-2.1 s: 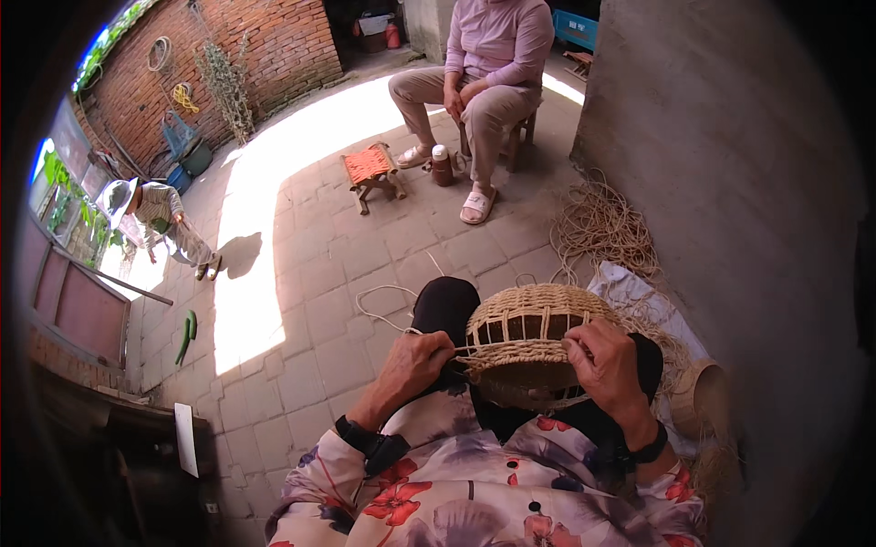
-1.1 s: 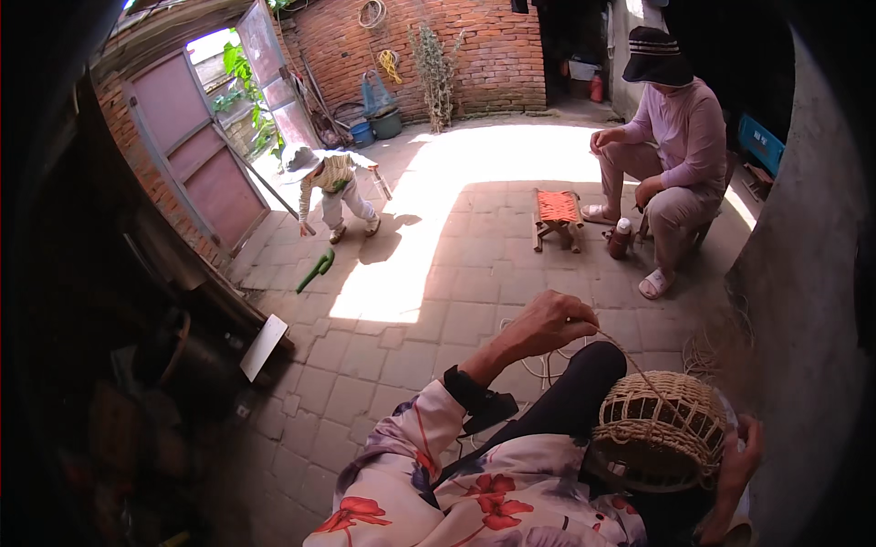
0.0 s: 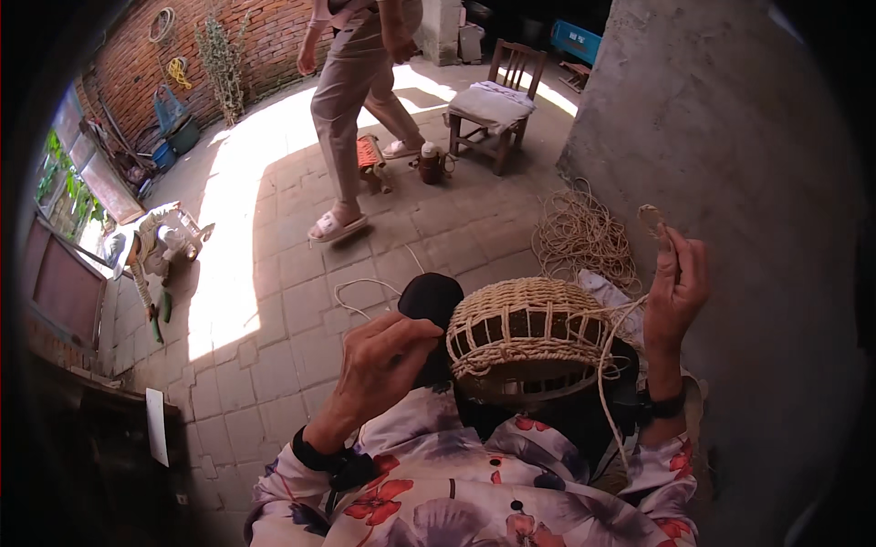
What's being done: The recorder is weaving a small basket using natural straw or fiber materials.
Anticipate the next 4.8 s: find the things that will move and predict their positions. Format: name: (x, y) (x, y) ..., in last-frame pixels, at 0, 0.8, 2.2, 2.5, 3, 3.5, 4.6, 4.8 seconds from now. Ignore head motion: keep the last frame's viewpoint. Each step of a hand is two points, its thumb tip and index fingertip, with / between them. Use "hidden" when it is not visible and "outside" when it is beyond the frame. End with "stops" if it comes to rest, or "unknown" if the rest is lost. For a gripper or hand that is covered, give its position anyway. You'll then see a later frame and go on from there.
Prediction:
straw weaving strand: (609, 342) (554, 417) (543, 324) hidden hidden hidden (419, 319) (444, 324)
left hand: (427, 344)/(432, 334) (509, 332)/(548, 302) (480, 342)/(501, 305) (499, 337)/(520, 295) (514, 335)/(525, 304) (502, 311)/(509, 285) (367, 313)/(371, 305) (376, 318)/(388, 303)
right hand: (662, 245)/(663, 235) (561, 324)/(562, 323) (549, 318)/(557, 321) (555, 318)/(562, 322) (558, 324)/(569, 327) (597, 308)/(598, 302) (606, 307)/(603, 292) (506, 323)/(502, 247)

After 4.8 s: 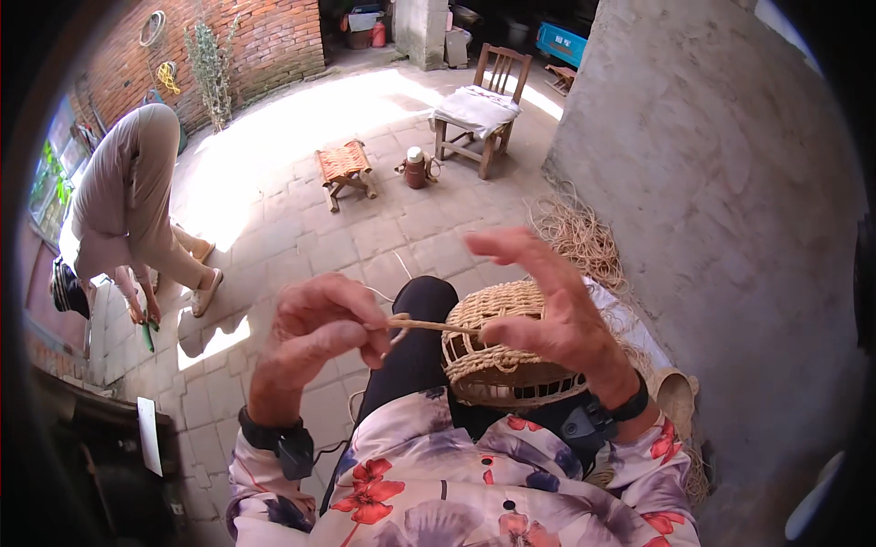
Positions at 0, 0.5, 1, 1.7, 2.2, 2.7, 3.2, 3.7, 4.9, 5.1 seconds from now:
woven straw basket: (509, 349) (509, 349) (512, 343) (483, 335) (517, 348) (565, 346) (525, 340) (528, 344) (523, 338) (518, 336)
straw weaving strand: (431, 327) (549, 258) (496, 338) (558, 309) (584, 345) (559, 313) (522, 317) (491, 320) hidden hidden
left hand: (364, 323)/(375, 308) (452, 318)/(456, 281) (481, 350)/(502, 309) (537, 315)/(550, 289) (555, 341)/(562, 330) (539, 316)/(547, 298) (507, 352)/(540, 313) (465, 327)/(475, 313) (490, 345)/(505, 310) (498, 345)/(514, 313)
right hand: (493, 324)/(486, 250) (564, 265)/(559, 268) (516, 337)/(512, 330) (575, 312)/(584, 331) (602, 332)/(604, 338) (570, 334)/(570, 322) (538, 338)/(543, 335) (573, 327)/(584, 312) (500, 337)/(504, 333) (509, 340)/(514, 336)

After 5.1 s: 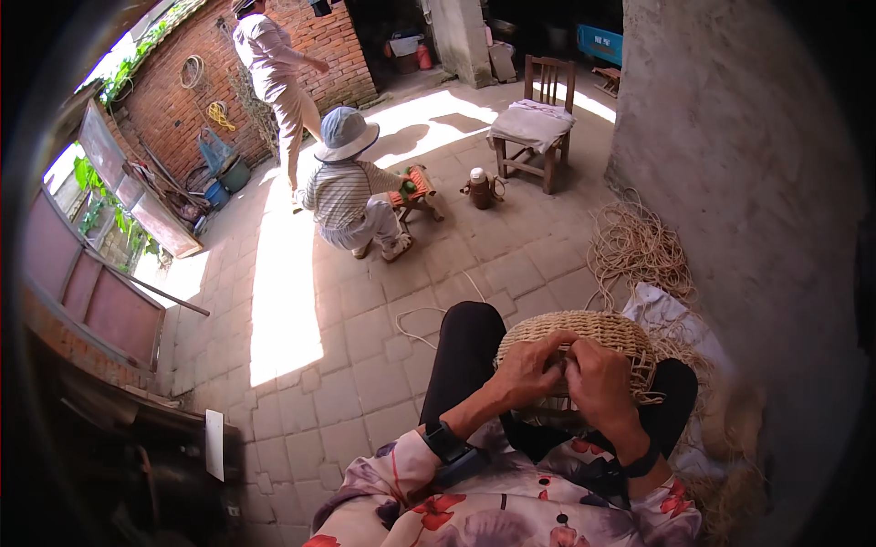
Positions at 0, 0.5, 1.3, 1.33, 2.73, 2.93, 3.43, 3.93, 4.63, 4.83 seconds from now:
straw weaving strand: hidden (456, 348) (490, 355) (483, 348) (555, 424) (549, 428) (557, 437) (570, 438) (428, 353) (439, 365)
left hand: (559, 367)/(574, 334) (402, 313)/(413, 312) (474, 361)/(470, 354) (460, 352)/(457, 344) (531, 385)/(538, 372) (527, 368)/(534, 348) (548, 366)/(563, 338) (572, 366)/(590, 339) (350, 351)/(358, 344) (376, 372)/(383, 371)
right hand: (570, 362)/(574, 357) (664, 357)/(667, 347) (604, 381)/(597, 367) (605, 380)/(600, 367) (599, 370)/(604, 366) (583, 370)/(588, 366) (557, 371)/(562, 365) (590, 368)/(594, 362) (673, 359)/(670, 354) (665, 359)/(664, 352)

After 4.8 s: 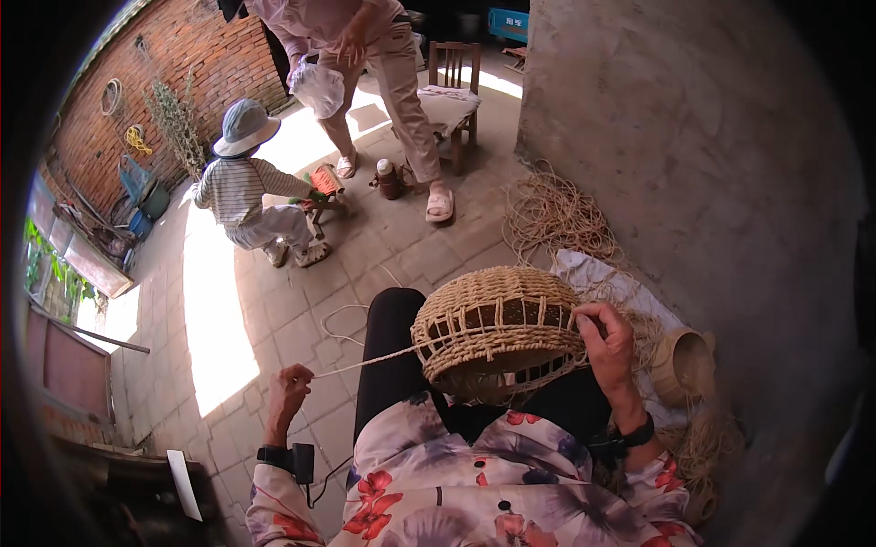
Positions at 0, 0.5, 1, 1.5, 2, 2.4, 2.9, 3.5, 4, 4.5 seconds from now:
woven straw basket: (498, 334) (483, 332) (476, 337) (494, 336) (500, 337) (499, 337) (520, 329) (514, 338) (501, 337) (485, 343)
straw weaving strand: (363, 362) (366, 362) (366, 362) (366, 362) (373, 349) (462, 330) (434, 325) (518, 393) (508, 368) (509, 395)
left hand: (303, 380)/(310, 377) (444, 375)/(441, 332) (469, 361)/(491, 336) (484, 360)/(496, 338) (475, 337)/(478, 332) (456, 331)/(455, 324) (511, 433)/(539, 432) (501, 340)/(503, 334) (494, 337)/(510, 298) (504, 333)/(523, 289)
right hand: (582, 320)/(580, 312) (530, 309)/(521, 285) (551, 327)/(551, 317) (558, 336)/(546, 324) (532, 333)/(523, 330) (540, 319)/(530, 308) (475, 349)/(435, 351) (559, 333)/(555, 330) (530, 326)/(534, 328) (529, 325)/(529, 325)

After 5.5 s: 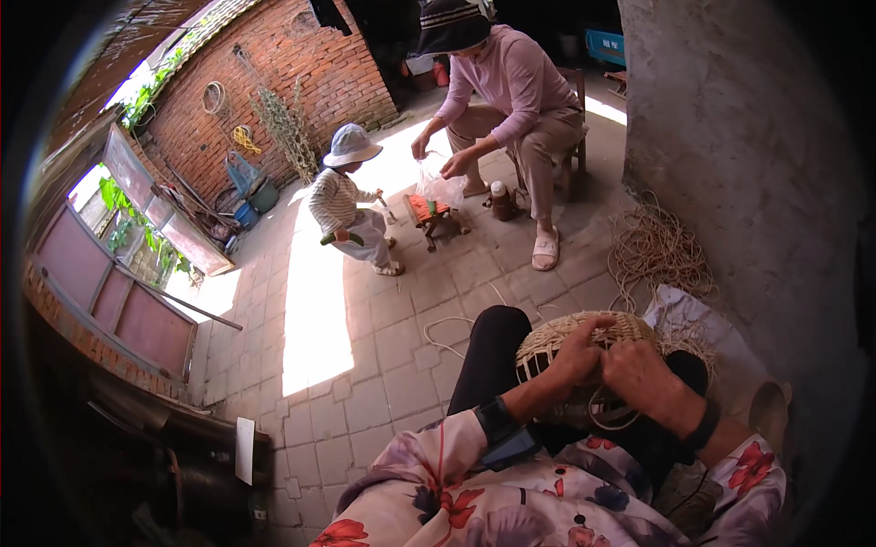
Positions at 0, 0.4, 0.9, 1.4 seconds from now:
straw weaving strand: (602, 417) (614, 413) (492, 359) (474, 349)
left hand: (601, 355)/(611, 319) (604, 348)/(610, 322) (459, 321)/(468, 340) (420, 318)/(430, 324)
right hand: (613, 372)/(614, 366) (627, 355)/(626, 353) (649, 357)/(639, 349) (629, 364)/(627, 352)

